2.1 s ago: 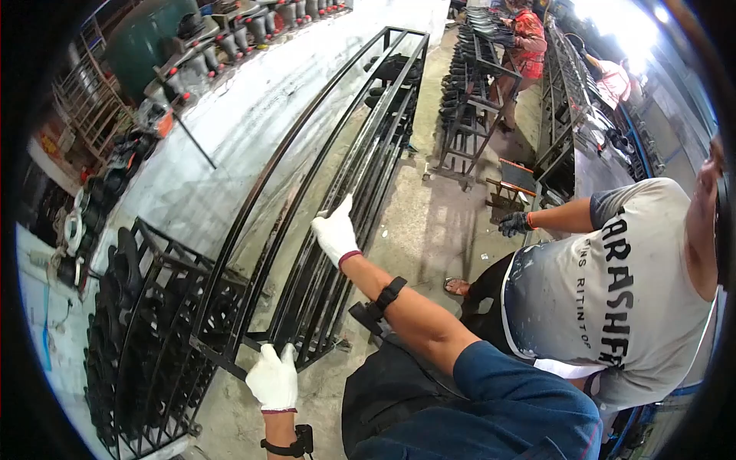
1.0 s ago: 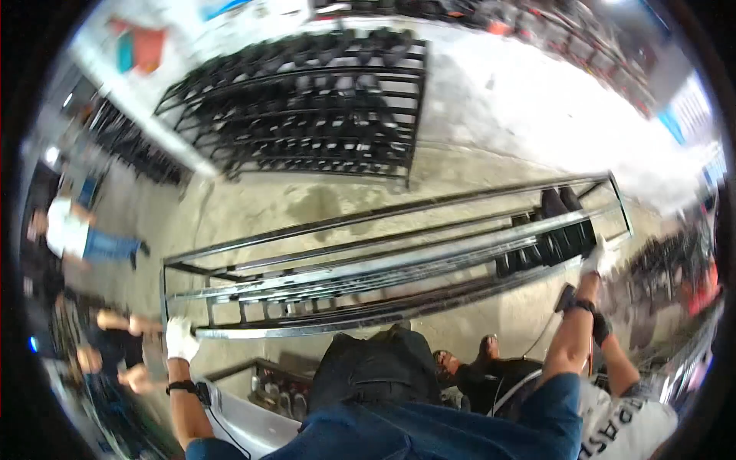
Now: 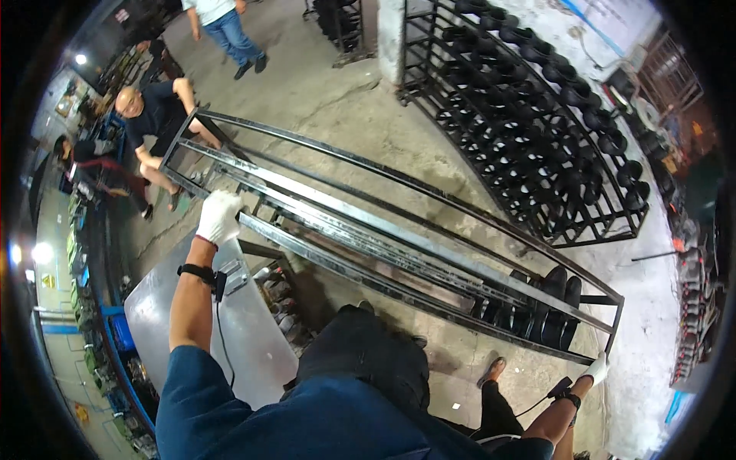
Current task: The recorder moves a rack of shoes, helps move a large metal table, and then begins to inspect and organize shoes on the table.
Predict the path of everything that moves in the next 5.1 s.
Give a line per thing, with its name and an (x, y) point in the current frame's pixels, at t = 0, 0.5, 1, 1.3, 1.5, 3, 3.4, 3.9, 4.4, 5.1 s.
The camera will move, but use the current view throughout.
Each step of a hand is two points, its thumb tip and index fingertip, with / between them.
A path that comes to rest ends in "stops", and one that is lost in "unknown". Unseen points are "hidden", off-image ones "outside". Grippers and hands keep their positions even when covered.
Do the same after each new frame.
nearly empty black metal shoe rack: (374, 247) (320, 214) (285, 180) (263, 164) (242, 155) (186, 133) (196, 117) (205, 102) (222, 111) (210, 85)
left hand: (241, 215)/(235, 212) (218, 216)/(214, 213) (246, 183)/(239, 177) (245, 156)/(239, 152) (226, 149)/(222, 146) (179, 115)/(176, 113) (178, 118)/(174, 115) (178, 113)/(173, 117) (163, 134)/(166, 126) (274, 39)/(270, 43)
right hand: (604, 352)/(606, 355) (583, 243)/(581, 243) (510, 136)/(511, 129) (454, 93)/(452, 91) (421, 78)/(420, 74) (276, 42)/(280, 37) (273, 43)/(278, 39) (273, 41)/(282, 38) (426, 148)/(427, 154) (377, 54)/(375, 60)

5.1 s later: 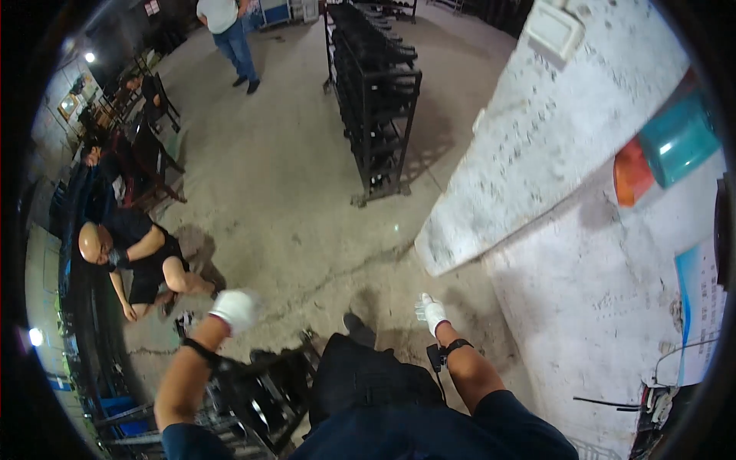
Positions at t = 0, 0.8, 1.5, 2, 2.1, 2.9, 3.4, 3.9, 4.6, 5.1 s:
black metal rack full of black loafers: (370, 98) (352, 47) (349, 38) (318, 59) (307, 69) (317, 147) (341, 283) (370, 454) outside (452, 402)
left hand: (257, 313)/(252, 308) (321, 359)/(320, 359) (310, 308)/(310, 312) (309, 279)/(301, 279) (304, 283)/(295, 282) (281, 294)/(284, 279) (351, 380)/(338, 360) (438, 447)/(402, 421) (383, 417)/(389, 411) (274, 352)/(299, 346)
right hand: (425, 293)/(418, 297) (427, 77)/(424, 85) (381, 88)/(379, 93) (328, 131)/(328, 135) (321, 145)/(322, 151) (384, 263)/(384, 269) (461, 321)/(444, 327) (505, 414)/(496, 406) (543, 454)/(539, 457) outside

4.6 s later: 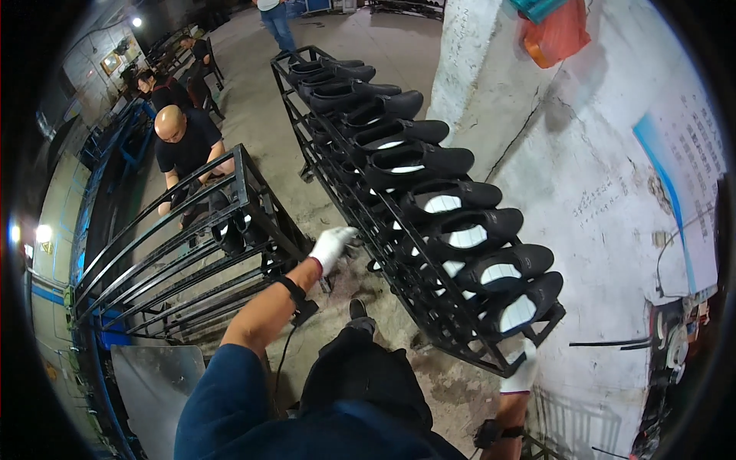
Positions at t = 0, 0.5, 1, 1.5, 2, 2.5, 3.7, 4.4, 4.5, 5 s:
black metal rack full of black loafers: (403, 207) (430, 260) (441, 278) (481, 320) (519, 322) (555, 294) (559, 304) (538, 266) (545, 259) (555, 238)
left hand: (351, 229)/(358, 234) (283, 162)/(301, 168) (301, 132)/(301, 120) (419, 127)/(421, 131) (401, 122)/(413, 128) (478, 121)/(485, 130) (491, 106)/(489, 116) (472, 163)/(478, 180) (490, 161)/(495, 181) (366, 299)/(352, 296)
right hand: (525, 339)/(520, 344) (563, 410)/(560, 406) (548, 425)/(561, 424) (545, 457)/outside (569, 451)/(569, 449) (578, 446)/(571, 446) (543, 416)/(536, 417) (536, 365)/(529, 363) (559, 350)/(553, 345) (559, 326)/(545, 324)

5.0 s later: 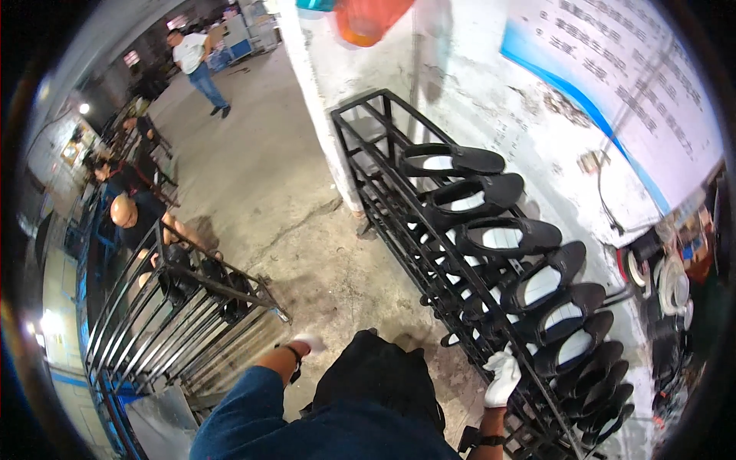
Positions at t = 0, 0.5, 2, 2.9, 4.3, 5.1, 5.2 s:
nearly empty black metal shoe rack: (167, 322) (167, 322) (152, 313) (144, 309) (154, 300) (147, 298) (147, 299)
black metal rack full of black loafers: (483, 276) (178, 139) stops
left hand: (328, 348)/(318, 345) (335, 405)/(332, 407) (154, 282)/(158, 283) (148, 303)/(149, 303) (155, 292)/(159, 293) (182, 287)/(171, 287) (184, 286)/(173, 288)
right hand: (512, 358)/(497, 356) (435, 361)/(434, 364) (188, 222)/(189, 212) (159, 244)/(162, 247) (165, 227)/(172, 232) (172, 270)/(183, 266) (173, 269)/(183, 267)

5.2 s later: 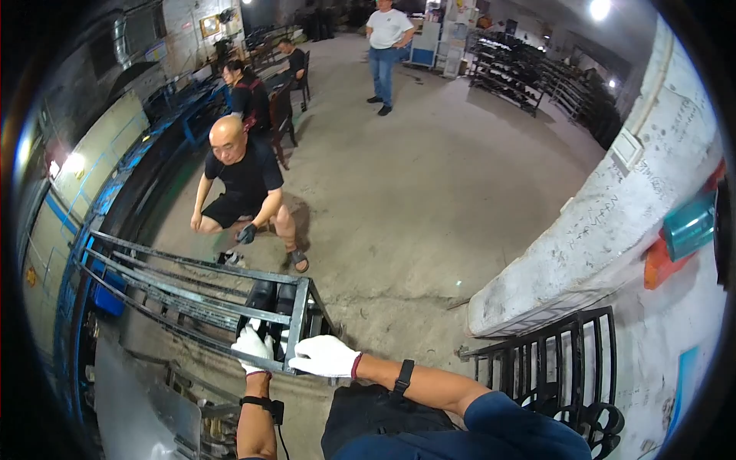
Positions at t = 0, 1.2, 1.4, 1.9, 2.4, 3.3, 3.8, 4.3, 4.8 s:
left hand: (270, 341)/(252, 332) (277, 360)/(267, 351) (275, 378)/(266, 369) (317, 439)/(312, 444) outside outside outside outside outside
right hand: (292, 364)/(303, 358) (457, 403)/(455, 406) (451, 402)/(449, 405) (421, 381)/(427, 377) (402, 393)/(405, 391) (349, 408)/(354, 409) (235, 427)/(238, 428) (200, 415)/(207, 408) (198, 411)/(200, 418)

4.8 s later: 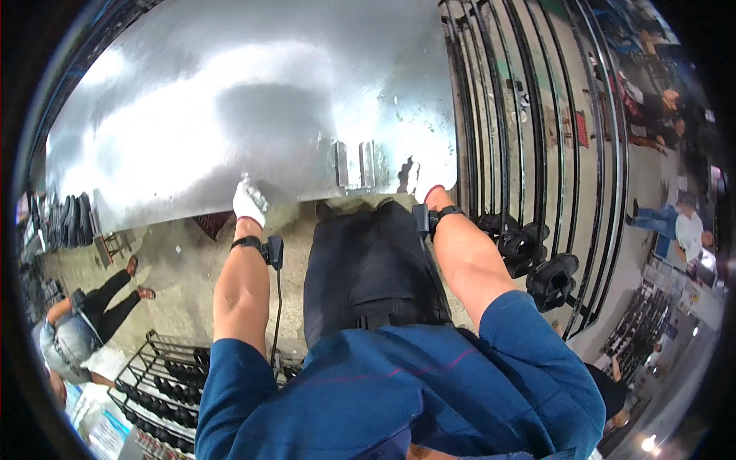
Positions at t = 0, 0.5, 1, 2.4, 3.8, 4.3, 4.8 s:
left hand: (244, 176)/(245, 195) (257, 167)/(257, 193) (253, 168)/(259, 194) (261, 166)/(252, 189) (266, 165)/(269, 189) (266, 169)/(269, 193) (256, 171)/(257, 193)
right hand: (420, 150)/(415, 158) (416, 153)/(413, 171) (408, 149)/(405, 165) (412, 150)/(410, 169) (428, 146)/(425, 165) (423, 148)/(423, 168) (404, 149)/(405, 166)

